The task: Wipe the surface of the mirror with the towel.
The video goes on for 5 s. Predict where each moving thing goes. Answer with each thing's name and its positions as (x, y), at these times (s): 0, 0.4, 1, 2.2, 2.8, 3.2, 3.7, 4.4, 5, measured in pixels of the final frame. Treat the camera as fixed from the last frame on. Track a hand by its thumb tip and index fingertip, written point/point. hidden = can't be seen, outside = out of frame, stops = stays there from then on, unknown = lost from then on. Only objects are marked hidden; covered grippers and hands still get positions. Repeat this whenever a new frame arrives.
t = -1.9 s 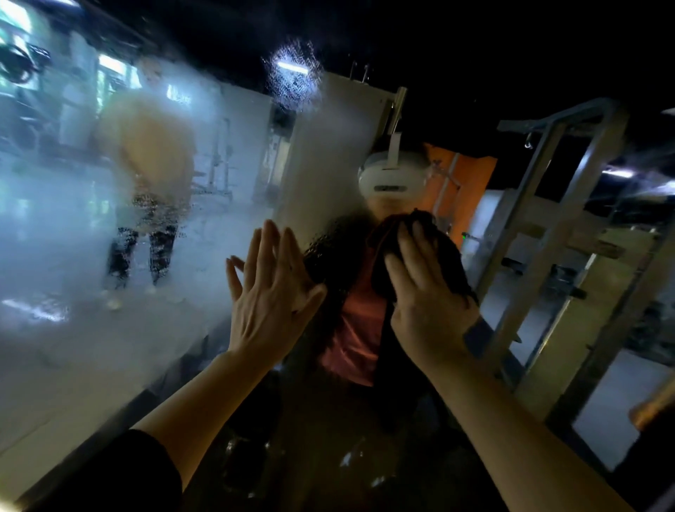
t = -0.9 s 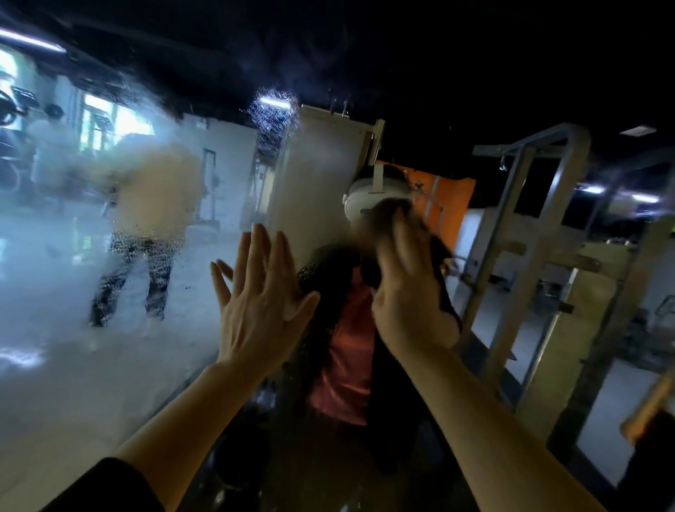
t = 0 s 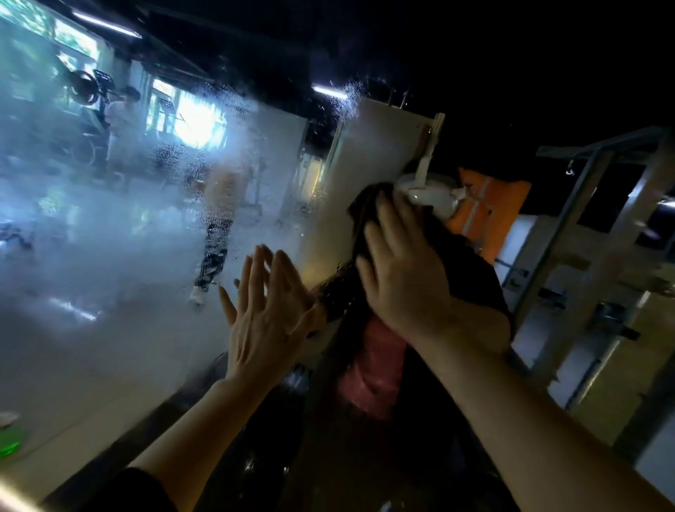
dark towel: (378, 211) (384, 233) (377, 352) (405, 414) (425, 501) (435, 509) (461, 382) (351, 416) (354, 340)
left hand: (317, 307)/(275, 252) (324, 353)/(283, 288) (349, 394)/(301, 331) (362, 487)/(331, 418) outside/(346, 435) outside/(356, 442) (350, 463)/(331, 398) (309, 432)/(290, 357) (296, 422)/(281, 348)
right hand: (369, 251)/(372, 225) (394, 264)/(380, 240) (378, 381)/(357, 356) (420, 444)/(393, 411) outside/(411, 511) outside (469, 403)/(460, 385) (368, 462)/(347, 431) (368, 379)/(356, 346)

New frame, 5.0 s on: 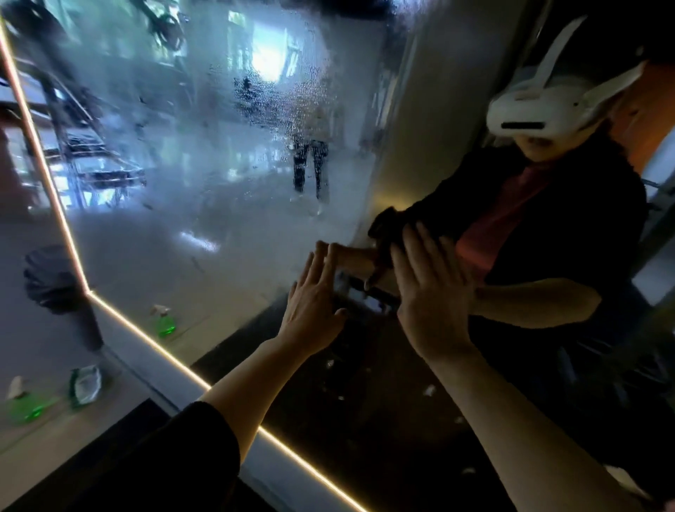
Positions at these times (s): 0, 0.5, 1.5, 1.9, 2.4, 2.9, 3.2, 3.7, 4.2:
dark towel: (399, 232) (442, 204) (434, 57) outside (399, 30) (344, 66) outside outside (242, 65)
left hand: (347, 308)/(330, 242) (352, 306)/(330, 241) (295, 132)/(272, 73) (292, 137)/(268, 68) (288, 138)/(262, 66) (285, 151)/(277, 87) (265, 88)/(263, 29) (260, 91)/(244, 7) (238, 155)/(204, 65)
right hand: (410, 268)/(402, 239) (457, 246)/(440, 216) (417, 123)/(425, 75) (445, 84)/(461, 26) (403, 100)/(395, 52) (362, 122)/(348, 77) (399, 10)/outside (288, 30)/outside (247, 97)/(244, 72)

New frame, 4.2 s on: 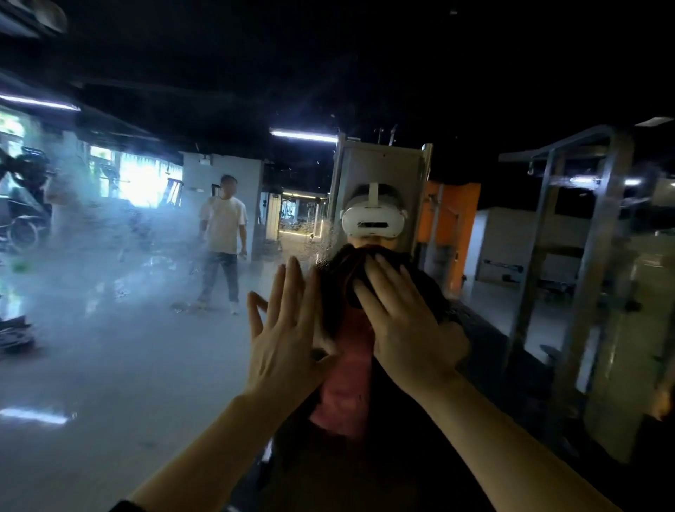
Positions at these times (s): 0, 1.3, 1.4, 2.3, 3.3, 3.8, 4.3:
dark towel: (364, 269) (388, 424) (410, 431) (474, 440) (521, 458) (427, 400) (391, 346)
left hand: (344, 356)/(308, 270) (357, 428)/(332, 360) (359, 442)/(340, 374) (382, 481)/(372, 398) outside/(377, 423) (318, 454)/(271, 399) (290, 471)/(267, 394)
right hand: (382, 302)/(362, 274) (403, 481)/(380, 439) (418, 473)/(397, 436) (472, 488)/(464, 453) outside/(519, 472) (426, 438)/(416, 406) (385, 379)/(378, 355)

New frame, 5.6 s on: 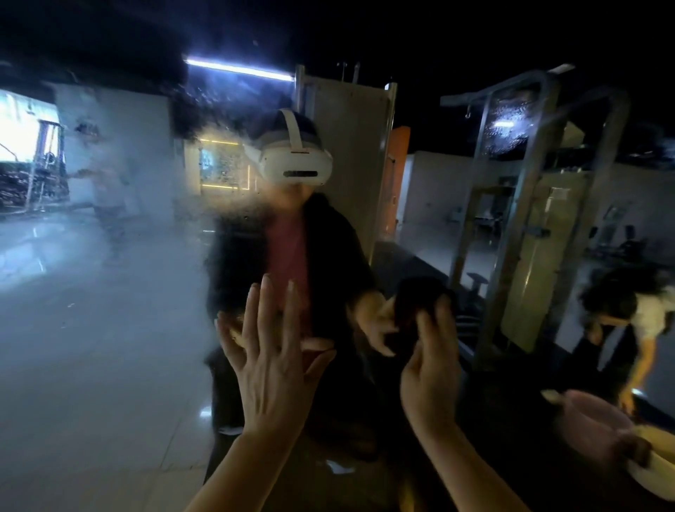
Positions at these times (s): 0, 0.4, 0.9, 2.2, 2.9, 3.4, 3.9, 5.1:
dark towel: (424, 302) (408, 272) (416, 228) (253, 203) (247, 69) (167, 84) (148, 80) (46, 124)
left hand: (332, 344)/(284, 286) (333, 273)/(288, 223) (318, 244)/(266, 190) (207, 295)/(124, 240) (143, 275)/(39, 219) (137, 294)/(18, 235) (108, 274)/outside (69, 244)/outside
right hand: (418, 342)/(421, 307) (408, 315)/(398, 275) (422, 268)/(412, 237) (257, 236)/(237, 225) (240, 107)/(237, 83) (173, 127)/(150, 84) (161, 121)/(141, 94) (66, 156)/(32, 132)

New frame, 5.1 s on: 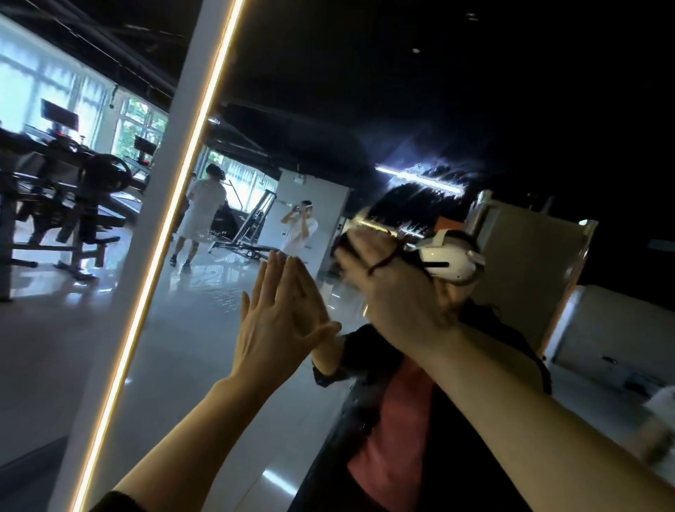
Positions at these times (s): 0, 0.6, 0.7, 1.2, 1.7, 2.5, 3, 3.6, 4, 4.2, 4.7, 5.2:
dark towel: (364, 245) (389, 173) (371, 193) (360, 185) (304, 238) (293, 185) (274, 172) (213, 222) (211, 193) (198, 247) (232, 217) (335, 230)
left hand: (341, 327)/(287, 251) (307, 329)/(257, 259) (305, 329)/(250, 262) (284, 328)/(225, 268) (267, 323)/(209, 265) (230, 314)/(190, 253) (230, 314)/(180, 250) (223, 323)/(168, 266) (220, 333)/(170, 278) (204, 327)/(155, 281) (203, 283)/(174, 251) (308, 287)/(288, 236)
right hand: (370, 269)/(350, 245) (395, 198)/(390, 167) (376, 218)/(363, 183) (350, 205)/(352, 171) (297, 269)/(280, 236) (295, 207)/(288, 175) (276, 193)/(269, 159) (205, 249)/(196, 220) (199, 217)/(195, 185) (190, 270)/(189, 259) (243, 246)/(232, 227) (341, 253)/(332, 230)

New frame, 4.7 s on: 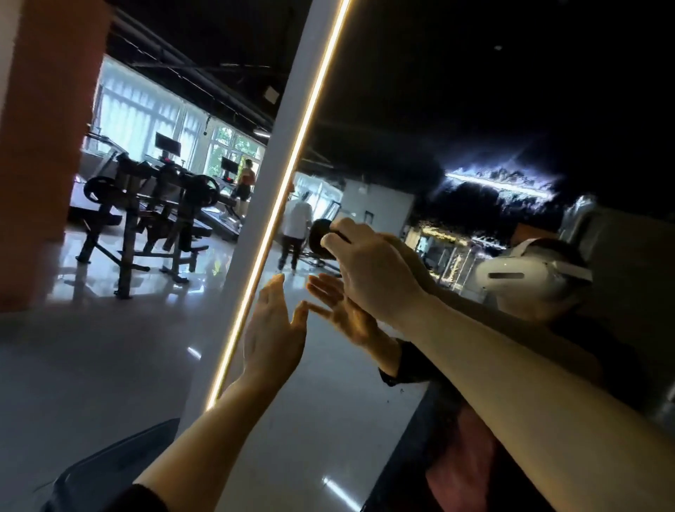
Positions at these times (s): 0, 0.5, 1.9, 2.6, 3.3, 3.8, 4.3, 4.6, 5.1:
dark towel: (332, 238) (437, 251) (365, 333) (332, 257) (263, 335) (258, 375) (315, 385) (339, 398) (358, 439)
left hand: (305, 299)/(279, 268) (405, 308)/(386, 256) (343, 379)/(304, 334) (295, 390)/(272, 348) (291, 409)/(248, 370) (262, 421)/(223, 393) (326, 444)/(260, 388) (346, 450)/(288, 397) (365, 484)/(305, 416)
right hand: (342, 265)/(333, 247) (444, 276)/(431, 250) (367, 373)/(362, 335) (333, 286)/(333, 254) (267, 359)/(257, 327) (259, 410)/(262, 375) (325, 422)/(319, 384) (349, 443)/(338, 398) (366, 480)/(354, 436)

